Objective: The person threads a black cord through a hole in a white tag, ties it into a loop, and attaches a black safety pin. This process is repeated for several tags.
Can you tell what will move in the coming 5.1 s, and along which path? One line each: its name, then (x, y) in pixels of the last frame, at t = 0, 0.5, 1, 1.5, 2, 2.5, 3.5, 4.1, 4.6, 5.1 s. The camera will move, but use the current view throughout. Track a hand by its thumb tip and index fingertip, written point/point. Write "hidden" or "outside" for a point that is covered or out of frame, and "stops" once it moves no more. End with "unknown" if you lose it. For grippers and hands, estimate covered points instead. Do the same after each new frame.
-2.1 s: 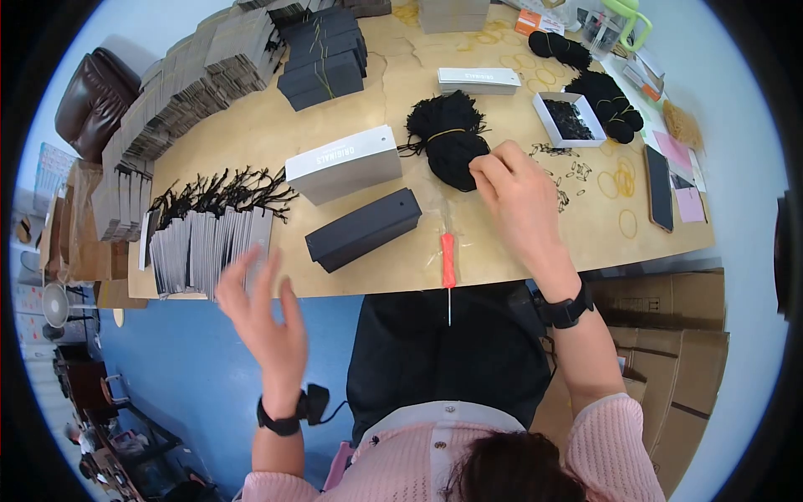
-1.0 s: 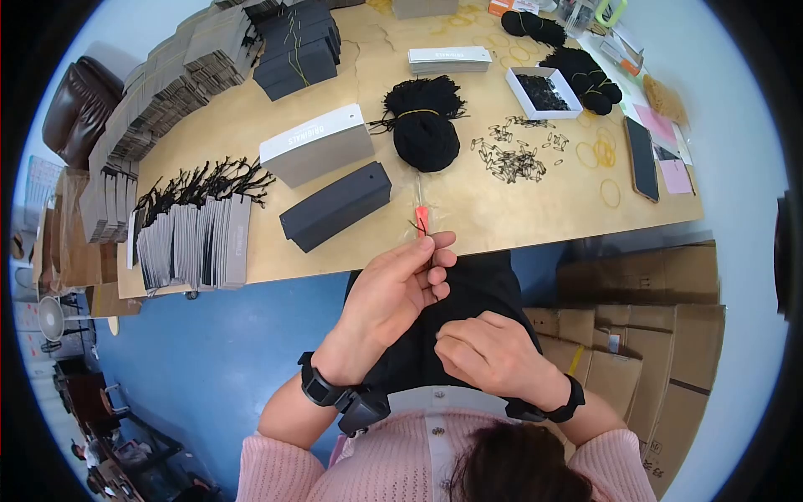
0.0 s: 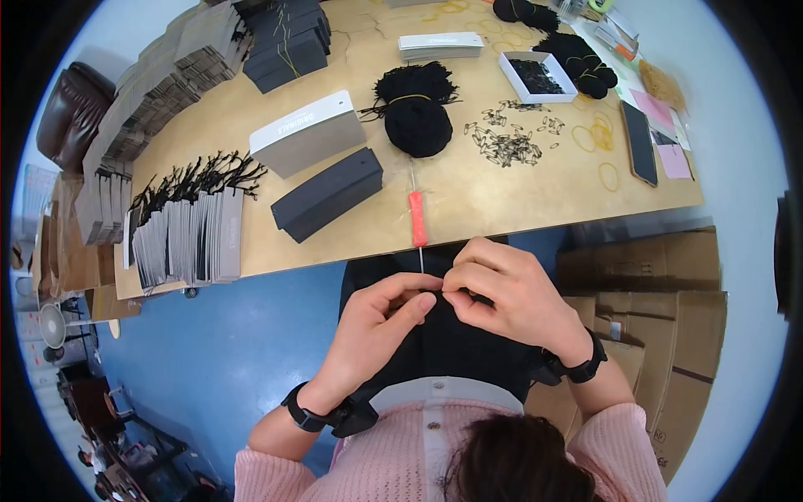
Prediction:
black cord: (440, 290) (421, 263) (424, 255) (424, 251) (426, 250) (425, 255) (425, 265) (432, 269) (440, 274) (432, 290)
black safety pin: hidden hidden hidden (519, 163) (450, 238) (431, 252) (425, 272) hidden hidden hidden
left hand: (432, 296)/(440, 297) (408, 265)/(414, 263) (411, 256)/(419, 256) (412, 254)/(417, 254) (414, 251)/(417, 247) (415, 255)/(420, 250) (413, 269)/(417, 253) (411, 284)/(422, 276) (422, 277)/(427, 267) (422, 281)/(433, 284)
right hand: (450, 295)/(460, 288) (537, 166)/(539, 162) (533, 168)/(539, 164) (524, 169)/(525, 164) (462, 236)/(455, 257) (443, 244)/(439, 268) (437, 280)/(446, 272) (454, 262)/(465, 255) (448, 282)/(454, 273) (446, 289)/(440, 278)

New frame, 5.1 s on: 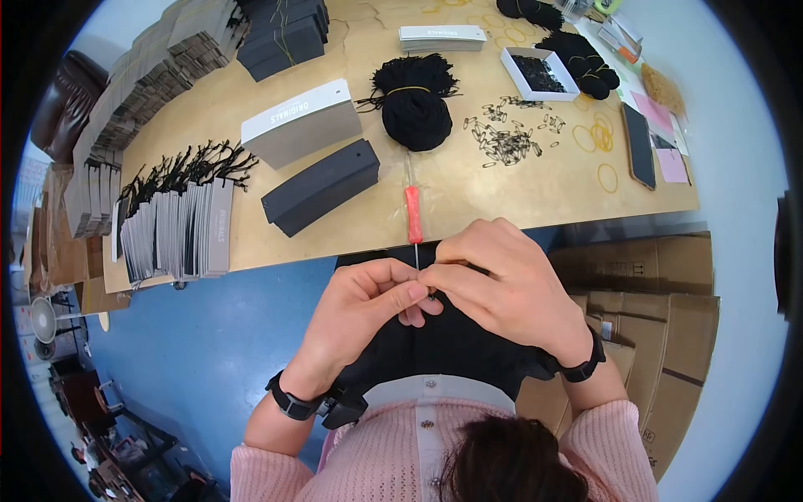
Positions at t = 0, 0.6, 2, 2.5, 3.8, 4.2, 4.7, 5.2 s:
black safety pin: hidden hidden (426, 286) (443, 284) (449, 295) (448, 302) stops
white printed tag: (295, 108) (295, 108) (295, 108) (295, 108) (300, 132) (320, 167) (325, 169) (344, 209)
black tag: (320, 179) (320, 179) (320, 179) (320, 179) (320, 179) (320, 179) (338, 174) hidden
left hand: (419, 280)/(430, 282) (416, 288)/(419, 280) (412, 288)/(424, 281) (403, 297)/(414, 281) (311, 155)/(306, 119) (331, 179)/(321, 154) (334, 178)/(326, 151) (344, 223)/(345, 176)
right hand: (444, 289)/(439, 278) (440, 281)/(442, 275) (438, 281)/(443, 273) (464, 283)/(469, 276) (457, 301)/(463, 294) (456, 309)/(461, 303) stops

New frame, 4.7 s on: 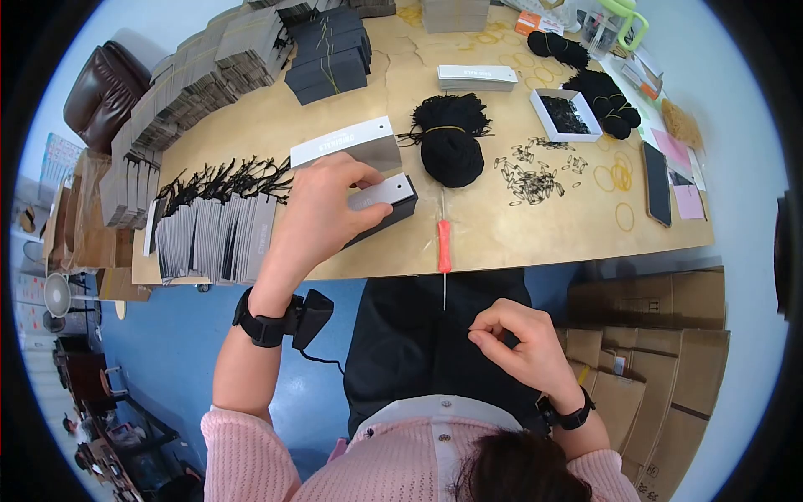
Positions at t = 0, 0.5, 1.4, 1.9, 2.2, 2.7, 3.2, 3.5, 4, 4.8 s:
black cord: hidden hidden (444, 316) (443, 308) (451, 312) (441, 336) (433, 341) (427, 338) (438, 322) (278, 183)
black safety pin: (469, 330) (475, 330) hidden hidden hidden hidden hidden hidden (464, 311) hidden
white printed tag: (369, 198) (385, 237) (417, 314) (422, 305) (429, 307) (412, 345) (406, 346) (401, 345) (398, 345) (262, 226)
black tag: (383, 206) hidden hidden hidden hidden (415, 349) (418, 338) (420, 332) (423, 319) hidden
left hand: (376, 207)/(370, 183) (384, 249)/(389, 208) (427, 325)/(425, 301) (433, 316)/(430, 293) (430, 315)/(433, 296) (424, 346)/(434, 331) (418, 351)/(427, 336) (415, 342)/(423, 333) (413, 339)/(423, 319) (250, 221)/(248, 187)
right hand: (475, 336)/(479, 332) (480, 337)/(484, 330) (460, 336)/(467, 330) (458, 327)/(464, 321) (462, 322)/(470, 321) (445, 355)/(451, 352) (446, 326)/(445, 329) (451, 346)/(461, 351) (465, 316)/(464, 316) (478, 298)/(477, 283)

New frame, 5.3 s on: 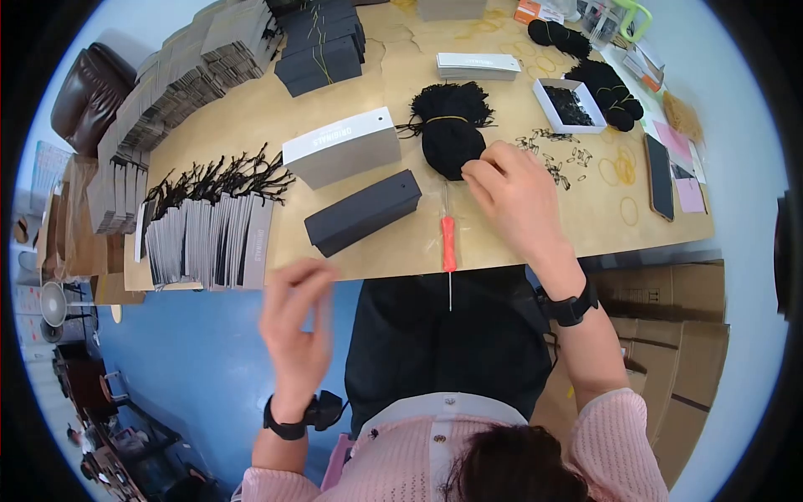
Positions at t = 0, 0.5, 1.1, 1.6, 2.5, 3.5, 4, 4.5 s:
black cord: hidden hidden (468, 269) (450, 271) (461, 275) (454, 279) stops
left hand: (338, 292)/(346, 266) (451, 281)/(466, 260) (456, 246)/(479, 248) (447, 251)/(466, 251) (445, 274)/(466, 273) (450, 284)/(462, 283) (442, 279)/(449, 276) (443, 278)/(447, 269)
right hand: (478, 181)/(477, 172) (473, 182)/(469, 171) (479, 330)/(477, 319) (452, 358)/(453, 350) (475, 290)/(477, 279) (498, 255)/(502, 245) (529, 198)/(531, 193) (475, 274)/(480, 261)

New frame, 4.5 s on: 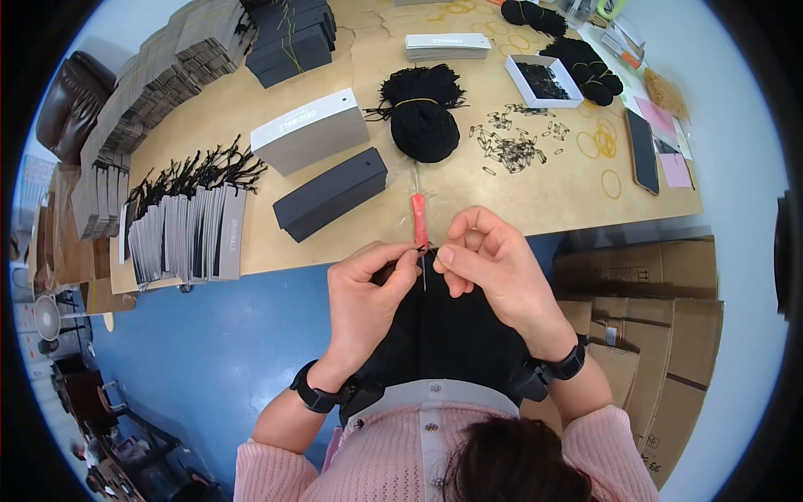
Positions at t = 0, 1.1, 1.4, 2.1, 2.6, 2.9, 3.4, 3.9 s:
black cord: (420, 254) (423, 259) (420, 262) (421, 277) (422, 275) (423, 263) (424, 267) (421, 293)
left hand: (413, 255)/(418, 247) (417, 262)/(421, 254) (408, 270)/(414, 265) (401, 281)/(408, 278) (397, 278)/(410, 276) (406, 266)/(412, 249) (412, 275)/(418, 265) (411, 289)/(425, 290)
right hand: (443, 248)/(450, 235) (436, 266)/(440, 251) (447, 267)/(454, 259) (444, 276)/(449, 265) (446, 267)/(456, 259) (433, 280)/(443, 273) (442, 272)/(443, 256) (437, 301)/(439, 288)

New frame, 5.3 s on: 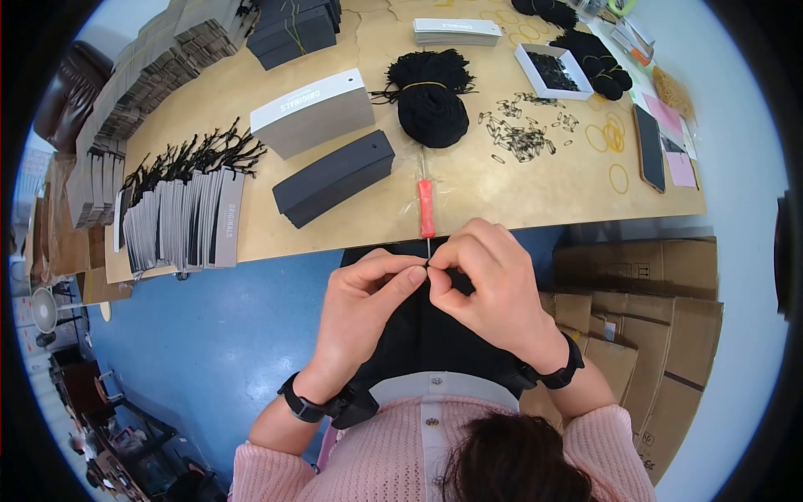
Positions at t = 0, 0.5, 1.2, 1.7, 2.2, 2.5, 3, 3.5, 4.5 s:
black cord: (427, 267) (437, 274) (443, 278) hidden hidden hidden hidden hidden hidden
black safety pin: (428, 265) (457, 267) (449, 278) (466, 285) (461, 294) (459, 297) (471, 292) (476, 297) hidden
white printed tag: (306, 98) (306, 98) (306, 98) (315, 85) (347, 156) (336, 147) hidden hidden (411, 318)
black tag: (333, 169) (333, 169) (333, 169) (333, 169) (368, 166) (344, 157) hidden hidden (407, 326)
left hand: (417, 274)/(422, 264) (423, 279)/(436, 264) (421, 275)/(427, 256) (328, 91)/(323, 67) (361, 160)/(351, 136) (355, 160)/(344, 126) (405, 285)/(417, 274) (421, 282)/(408, 254) (413, 333)/(414, 327)
right hand: (437, 275)/(443, 264) (465, 272)/(475, 262) (455, 287)/(456, 280) (471, 294)/(476, 287) (466, 303)/(471, 296) (462, 307)/(468, 298) (476, 300)/(479, 294) (477, 304)/(481, 301) (421, 337)/(427, 331)

